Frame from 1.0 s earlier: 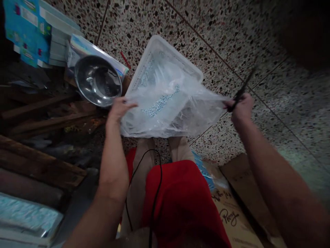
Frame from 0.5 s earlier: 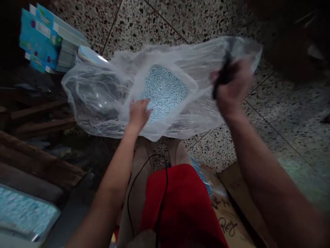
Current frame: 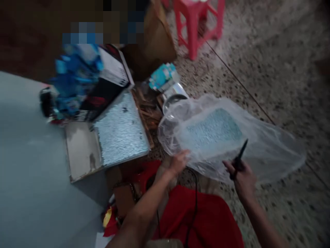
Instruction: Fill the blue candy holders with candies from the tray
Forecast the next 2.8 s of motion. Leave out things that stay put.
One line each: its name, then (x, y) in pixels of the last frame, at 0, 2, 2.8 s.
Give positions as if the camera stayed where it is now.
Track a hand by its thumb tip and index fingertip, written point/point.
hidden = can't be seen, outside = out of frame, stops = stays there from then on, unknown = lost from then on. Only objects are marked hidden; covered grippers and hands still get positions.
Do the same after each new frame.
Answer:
black scissors: (239, 161) (68, 118) (68, 118)
left hand: (190, 157)/(189, 149) (58, 122)/(60, 122) (47, 138)/(58, 138)
right hand: (222, 158)/(227, 162) (95, 160)/(100, 158) unknown

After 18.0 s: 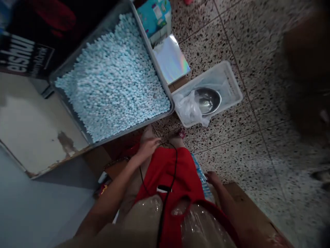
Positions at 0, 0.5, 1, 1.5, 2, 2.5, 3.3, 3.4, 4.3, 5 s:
pair of blue candy holders: hidden hidden hidden hidden hidden outside outside outside (6, 129) (51, 105)
left hand: (159, 144)/(161, 141) (120, 193)/(121, 195) unknown

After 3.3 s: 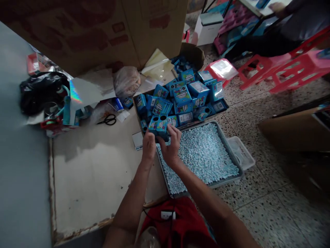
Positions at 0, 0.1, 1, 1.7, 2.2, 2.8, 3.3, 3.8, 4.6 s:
pair of blue candy holders: (159, 127) (161, 129) (175, 172) (177, 155) (186, 155) (188, 155) (187, 152) (176, 157) (181, 157)
left hand: (156, 129)/(157, 124) (171, 138)/(156, 125) (184, 187)/(173, 166) (176, 162)/(174, 152) (187, 163)/(183, 153) (190, 163)/(188, 148) (192, 159)/(188, 146) (175, 161)/(173, 150) (182, 164)/(179, 151)
right hand: (162, 137)/(169, 125) (164, 142)/(169, 130) (176, 187)/(174, 169) (205, 141)/(207, 137) (209, 140)/(201, 143) (222, 144)/(207, 147) (218, 149)/(199, 154) (197, 145)/(193, 145) unknown

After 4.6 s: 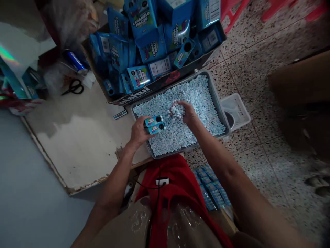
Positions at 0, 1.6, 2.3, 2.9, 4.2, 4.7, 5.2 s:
pair of blue candy holders: (155, 124) (153, 116) (157, 115) (148, 116) (161, 112) (120, 127) (71, 127)
left hand: (156, 132)/(151, 118) (152, 124)/(150, 112) (163, 123)/(157, 107) (156, 125)/(146, 109) (167, 124)/(159, 106) (129, 133)/(117, 123) (76, 120)/(71, 127)

